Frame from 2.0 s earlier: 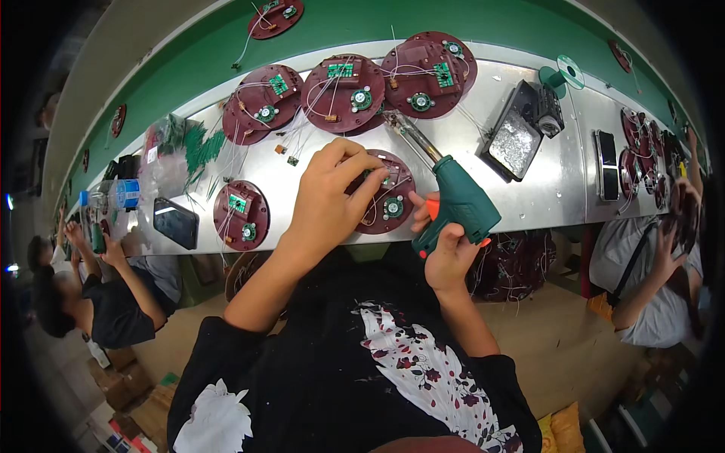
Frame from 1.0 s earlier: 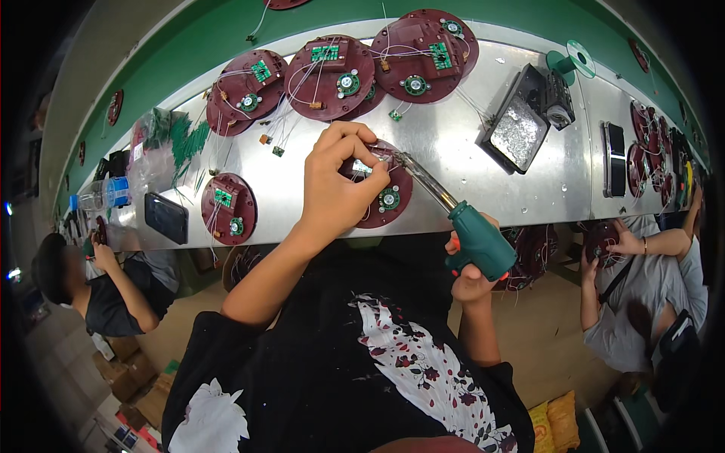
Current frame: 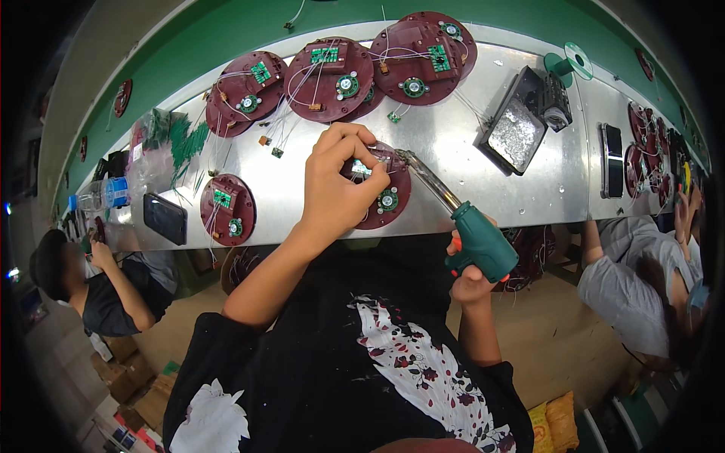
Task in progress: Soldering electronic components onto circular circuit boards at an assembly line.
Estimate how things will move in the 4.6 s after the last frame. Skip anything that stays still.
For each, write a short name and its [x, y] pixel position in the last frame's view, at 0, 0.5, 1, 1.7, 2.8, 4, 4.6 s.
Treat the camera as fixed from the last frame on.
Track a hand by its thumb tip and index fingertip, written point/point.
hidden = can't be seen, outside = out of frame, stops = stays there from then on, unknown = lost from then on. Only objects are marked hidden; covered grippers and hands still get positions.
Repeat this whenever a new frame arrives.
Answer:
green soldering gun: [479, 239] [487, 236] [498, 236] [504, 237] [418, 200] [454, 215] [423, 225]
maroon circuit board disc: [373, 186] [372, 183] [297, 117] outside [181, 21] stops
left hand: [381, 169]/[369, 166] [383, 193]/[376, 159] [308, 158]/[309, 73] outside [232, 150]/[228, 153] [238, 148]/[234, 149] [297, 173]/[289, 167]
right hand: [472, 273]/[459, 227] [482, 273]/[463, 225] [495, 271]/[476, 218] [503, 274]/[483, 216] [423, 238]/[392, 193] [450, 257]/[434, 202] [411, 265]/[406, 206]

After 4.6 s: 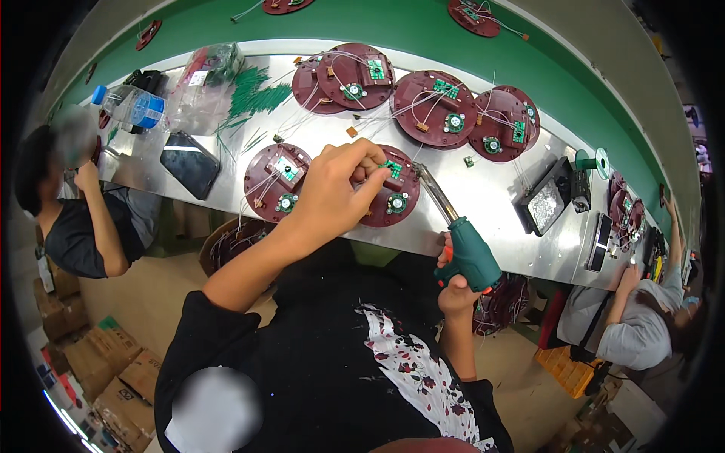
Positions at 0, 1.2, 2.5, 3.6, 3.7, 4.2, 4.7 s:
green soldering gun: [470, 253] [483, 248] [459, 250] [480, 246] [487, 248] [488, 251] [468, 249]
left hand: [384, 173]/[378, 165] [390, 171]/[383, 166] [391, 170]/[386, 162] [401, 163]/[400, 155] [403, 167]/[402, 160] [403, 169]/[396, 163] [401, 169]/[392, 164]
right hand: [461, 282]/[451, 234] [476, 277]/[460, 231] [440, 273]/[440, 243] [472, 276]/[458, 231] [479, 277]/[461, 233] [480, 283]/[466, 232] [455, 275]/[452, 239]

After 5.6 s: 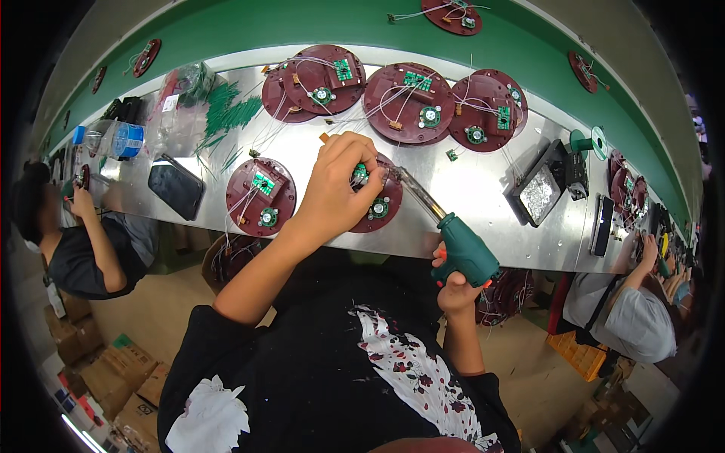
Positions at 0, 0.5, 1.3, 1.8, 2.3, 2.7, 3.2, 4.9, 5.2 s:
green soldering gun: [464, 247] [463, 246] [467, 247] [476, 247] [475, 256] [511, 275] [515, 280] [493, 249] [497, 261]
maroon circuit board disc: [366, 191] [366, 191] [366, 191] [366, 191] [369, 199] [383, 73] [541, 58] outside outside
left hand: [378, 173]/[368, 170] [379, 171]/[368, 167] [379, 172]/[369, 168] [379, 175]/[368, 169] [369, 234]/[384, 186] [393, 127]/[407, 57] [530, 71]/[547, 37] [236, 147]/[233, 142] [260, 141]/[255, 140]
right hand: [453, 276]/[445, 238] [450, 277]/[445, 238] [457, 278]/[444, 239] [472, 281]/[452, 238] [474, 289]/[448, 252] [505, 307]/[481, 264] [518, 308]/[489, 270] [498, 287]/[464, 250] [491, 295]/[469, 246]

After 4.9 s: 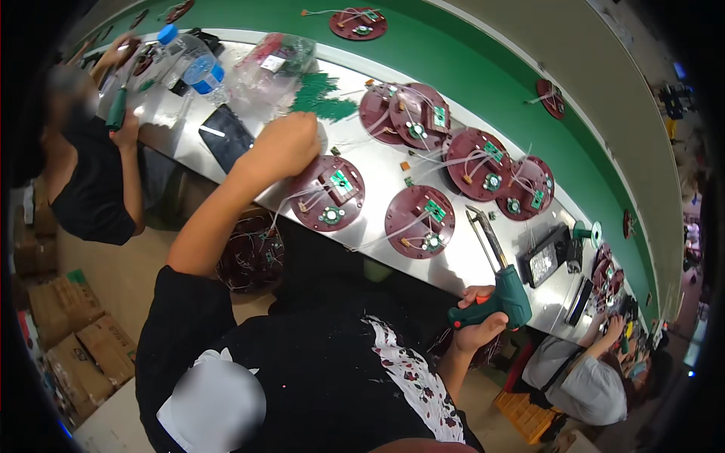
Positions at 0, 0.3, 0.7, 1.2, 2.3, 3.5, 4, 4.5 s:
green soldering gun: [507, 296] [506, 306] [480, 294] [474, 293] [488, 296] [483, 290] [482, 290] [488, 293]
left hand: [308, 137]/[306, 131] [356, 145]/[351, 141] [432, 211]/[430, 197] [434, 213]/[435, 201] [430, 211]/[433, 203] [439, 219]/[438, 214] stops
right hand: [509, 324]/[481, 292] [500, 330]/[483, 291] [470, 315]/[467, 275] [463, 312]/[457, 283] [479, 320]/[472, 282] [477, 312]/[473, 278] [476, 308]/[470, 281] [483, 312]/[469, 283]

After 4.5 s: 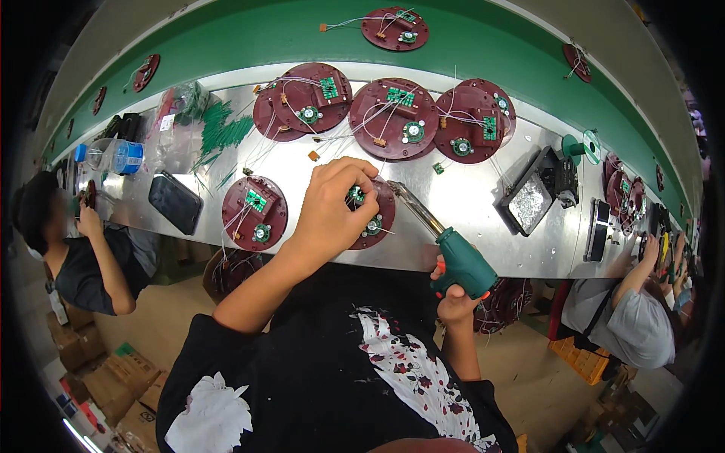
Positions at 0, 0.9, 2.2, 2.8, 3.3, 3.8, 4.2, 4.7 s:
green soldering gun: [462, 260] [469, 260] [495, 256] [500, 248] [497, 250] [474, 267] [437, 259] [429, 258]
maroon circuit board disc: [361, 212] [351, 227] [338, 14] stops
maroon circuit board disc: [395, 28] [395, 28] [357, 221] [341, 211] stops
left hand: [370, 195]/[366, 191] [356, 259]/[387, 194] [369, 264]/[367, 182] [228, 165]/[221, 162] [237, 162]/[230, 163] [297, 189]/[287, 186] [341, 195]/[334, 192] [342, 193]/[333, 191]
right hand: [453, 289]/[442, 252] [462, 293]/[447, 252] [498, 289]/[468, 245] [507, 278]/[477, 240] [503, 279]/[476, 243] [468, 303]/[451, 250] [424, 295]/[420, 244] [411, 289]/[416, 253]

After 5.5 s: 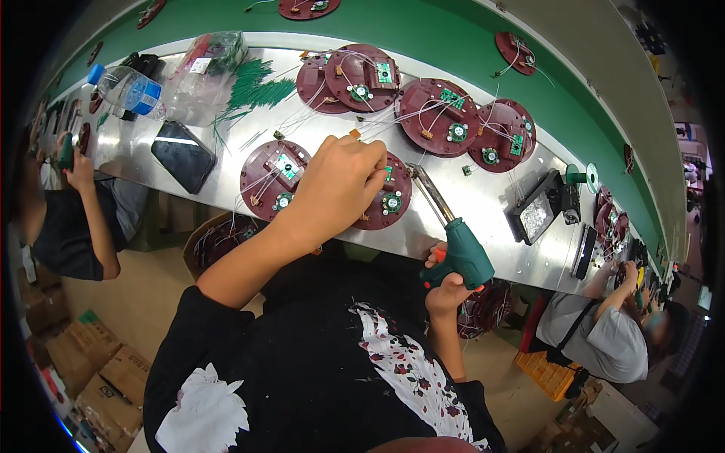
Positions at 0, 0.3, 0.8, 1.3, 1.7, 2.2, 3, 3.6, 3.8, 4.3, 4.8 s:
green soldering gun: [466, 251] [469, 253] [472, 254] [476, 256] [475, 257] [468, 256] [464, 253] [480, 252] stops
maroon circuit board disc: [309, 7] [309, 7] [309, 7] [309, 7] [309, 7] [309, 7] [309, 7] [309, 7] [309, 7] [309, 7] [475, 49]
left hand: [381, 174]/[373, 171] [385, 174]/[376, 172] [391, 178]/[392, 167] [400, 190]/[395, 183] [395, 189]/[385, 187] [387, 191]/[379, 190] [387, 189]/[378, 188] [387, 189]/[377, 187] [387, 188]/[377, 187] [392, 194]/[384, 186] [473, 72]/[470, 28]
right hand: [455, 280]/[444, 241] [459, 282]/[447, 243] [462, 281]/[450, 241] [465, 287]/[449, 248] [467, 286]/[456, 246] [461, 283]/[447, 254] [455, 283]/[446, 249] [480, 283]/[458, 243] stops

